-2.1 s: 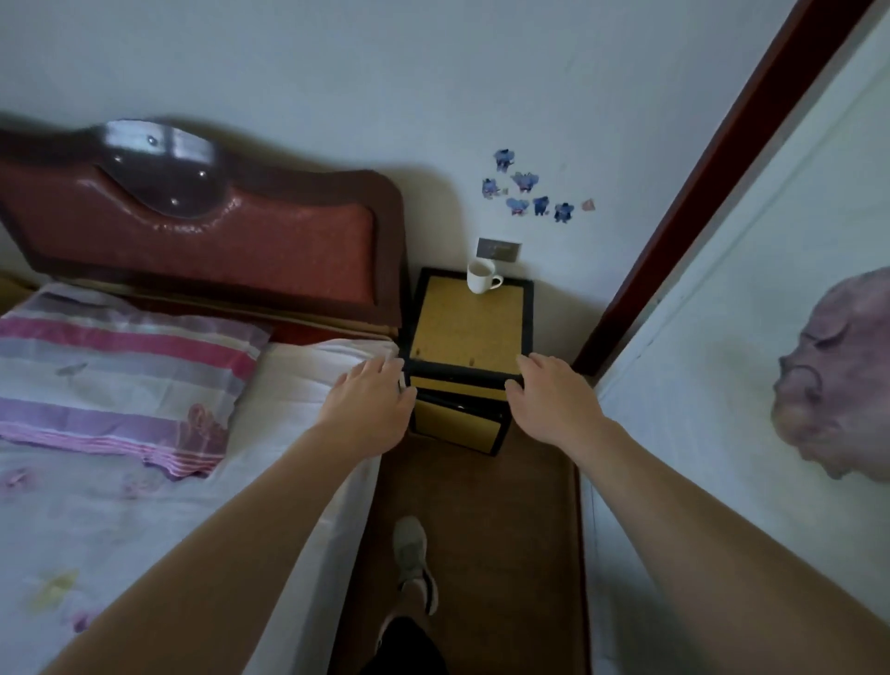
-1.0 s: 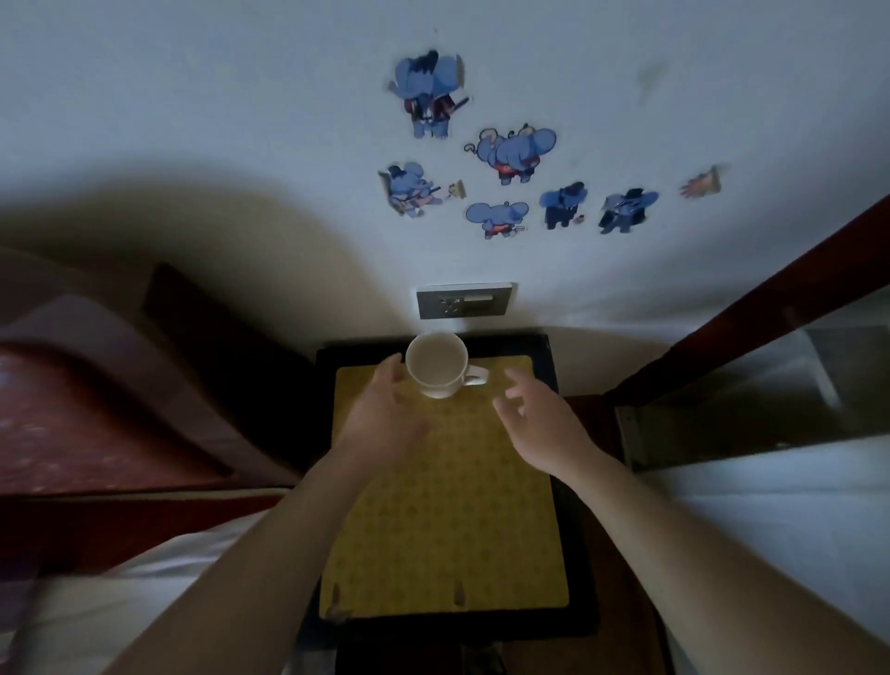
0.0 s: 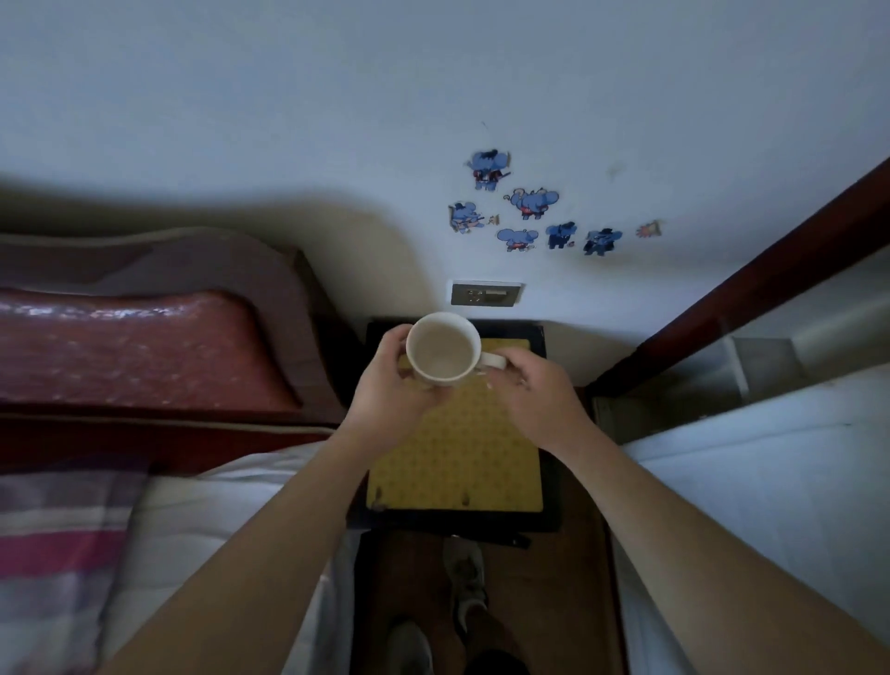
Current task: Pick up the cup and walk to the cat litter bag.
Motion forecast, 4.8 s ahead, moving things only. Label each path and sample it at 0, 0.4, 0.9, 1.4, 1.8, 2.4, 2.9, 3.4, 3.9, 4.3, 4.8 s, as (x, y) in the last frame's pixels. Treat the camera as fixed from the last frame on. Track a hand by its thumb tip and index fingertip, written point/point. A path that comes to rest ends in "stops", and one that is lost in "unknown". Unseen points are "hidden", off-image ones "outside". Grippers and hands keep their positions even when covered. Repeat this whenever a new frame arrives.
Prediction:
white ceramic cup: (444, 349) (295, 528) hidden hidden hidden hidden hidden hidden hidden hidden hidden
left hand: (451, 392)/(424, 333) (329, 593)/(259, 493) unknown
right hand: (486, 364)/(478, 370) (385, 547)/(367, 552) unknown

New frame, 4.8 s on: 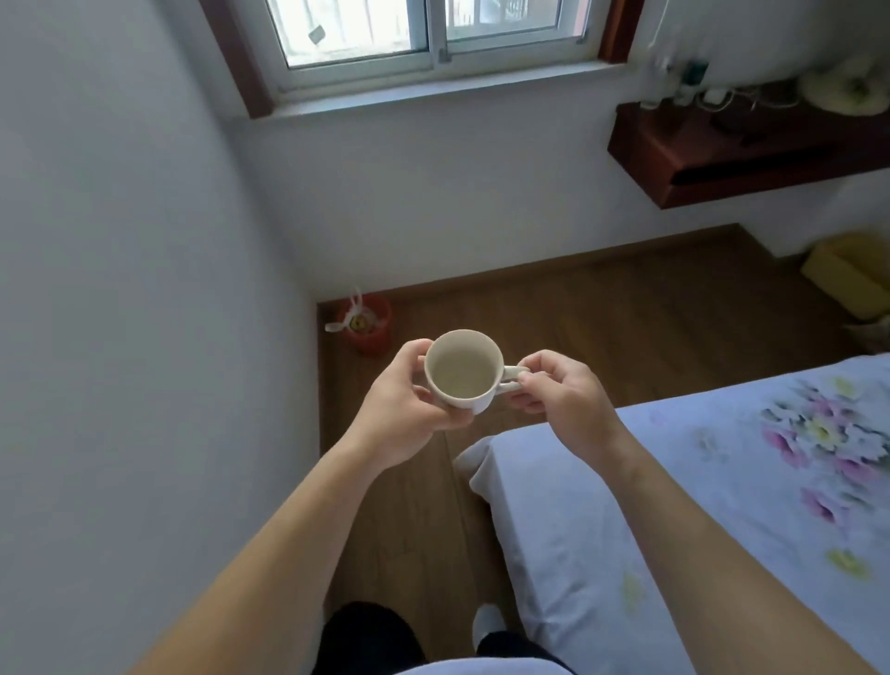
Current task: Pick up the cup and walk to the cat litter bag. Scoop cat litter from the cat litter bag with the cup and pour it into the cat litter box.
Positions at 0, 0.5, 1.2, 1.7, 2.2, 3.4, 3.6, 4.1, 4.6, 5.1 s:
white ceramic cup: (464, 370) (469, 221) (627, 140) (753, 108) outside outside outside outside outside outside
left hand: (477, 418)/(453, 352) (460, 250)/(463, 203) (607, 160)/(628, 129) (729, 113)/(760, 97) outside outside outside outside outside outside
right hand: (520, 371)/(508, 383) (509, 232)/(495, 238) (654, 154)/(641, 155) (772, 130)/(763, 122) outside outside outside outside outside outside

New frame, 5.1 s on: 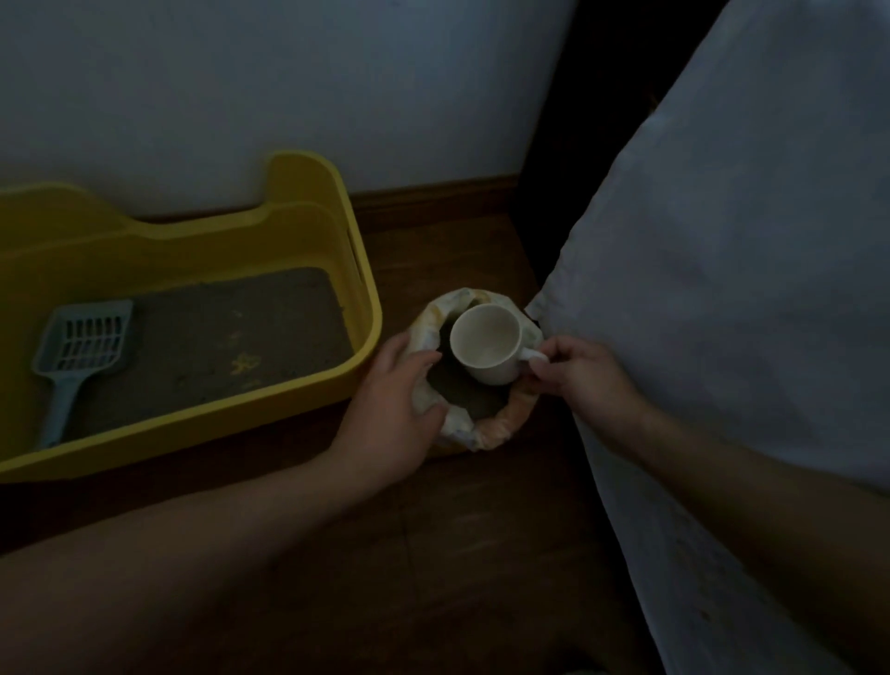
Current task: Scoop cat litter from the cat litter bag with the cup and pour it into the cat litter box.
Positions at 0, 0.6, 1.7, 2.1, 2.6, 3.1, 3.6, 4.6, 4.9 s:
white ceramic cup: (489, 344) (479, 358) (446, 377) (445, 379) (463, 363) (477, 354) (458, 361) (119, 294) (94, 302)
left hand: (445, 399)/(438, 342) (430, 407)/(427, 345) (428, 406)/(423, 336) (428, 404)/(421, 336) (428, 402)/(415, 337) (433, 401)/(418, 339) (450, 412)/(428, 315) (129, 360)/(69, 257) (88, 348)/(39, 266)
right hand: (525, 359)/(520, 369) (479, 385)/(482, 390) (459, 396)/(453, 389) (468, 356)/(463, 366) (510, 349)/(505, 358) (539, 355)/(521, 360) (529, 359)/(518, 366) (229, 280)/(199, 281) (196, 278)/(171, 270)

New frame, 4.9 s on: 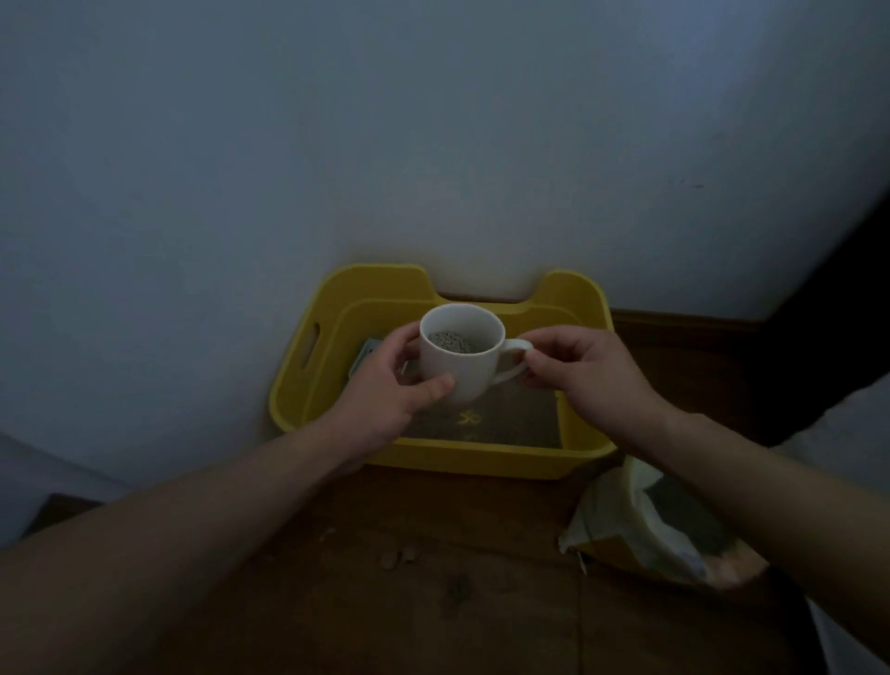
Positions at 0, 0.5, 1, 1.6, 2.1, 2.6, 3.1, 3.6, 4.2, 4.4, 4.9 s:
white ceramic cup: (462, 353) (454, 374) (455, 355) (472, 353) (459, 384) (458, 388) (457, 360) (458, 345) (484, 286) (503, 247) hidden
left hand: (448, 381)/(435, 323) (445, 377)/(425, 340) (444, 369)/(430, 325) (461, 352)/(452, 327) (447, 370)/(438, 360) (438, 343)/(443, 379) (438, 341)/(437, 340) (456, 383)/(435, 316) (475, 339)/(461, 258) (504, 309)/(473, 218) unknown
right hand: (530, 355)/(514, 345) (509, 379)/(508, 353) (499, 364)/(503, 340) (512, 364)/(513, 342) (501, 390)/(503, 374) (503, 373)/(502, 389) (504, 353)/(502, 346) (513, 358)/(510, 340) (550, 295)/(538, 280) (587, 249)/(575, 227) unknown

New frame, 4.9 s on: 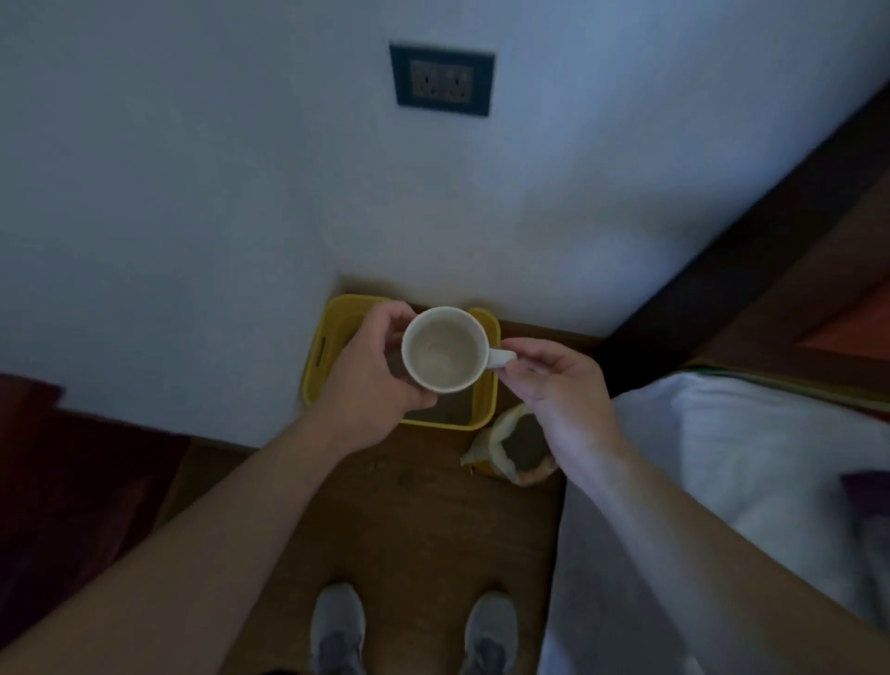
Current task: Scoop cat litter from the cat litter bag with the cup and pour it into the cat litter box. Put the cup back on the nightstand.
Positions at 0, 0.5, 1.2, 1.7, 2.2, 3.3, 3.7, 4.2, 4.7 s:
white ceramic cup: (445, 349) (460, 310) hidden hidden hidden hidden hidden hidden hidden
left hand: (439, 399)/(419, 322) (445, 519)/(328, 127) unknown
right hand: (506, 366)/(499, 346) (710, 343)/(671, 274) unknown

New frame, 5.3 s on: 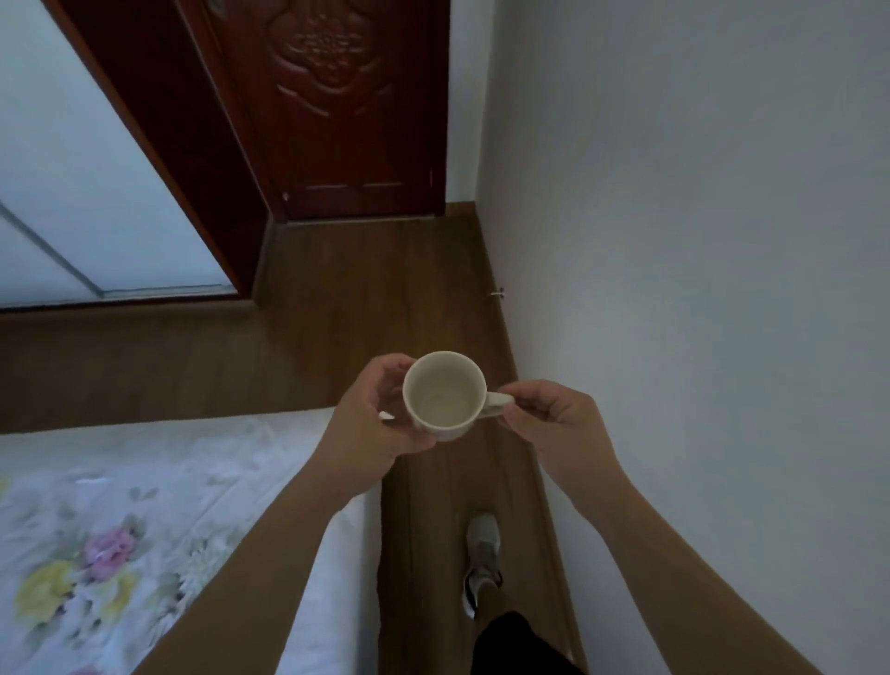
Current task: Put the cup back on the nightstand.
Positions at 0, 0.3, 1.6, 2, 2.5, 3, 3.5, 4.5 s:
white ceramic cup: (445, 395) (380, 241) outside outside outside outside outside outside
left hand: (438, 436)/(423, 369) (383, 277)/(356, 227) outside outside outside outside outside outside
right hand: (502, 406)/(491, 392) (427, 245)/(417, 230) outside outside outside outside outside outside

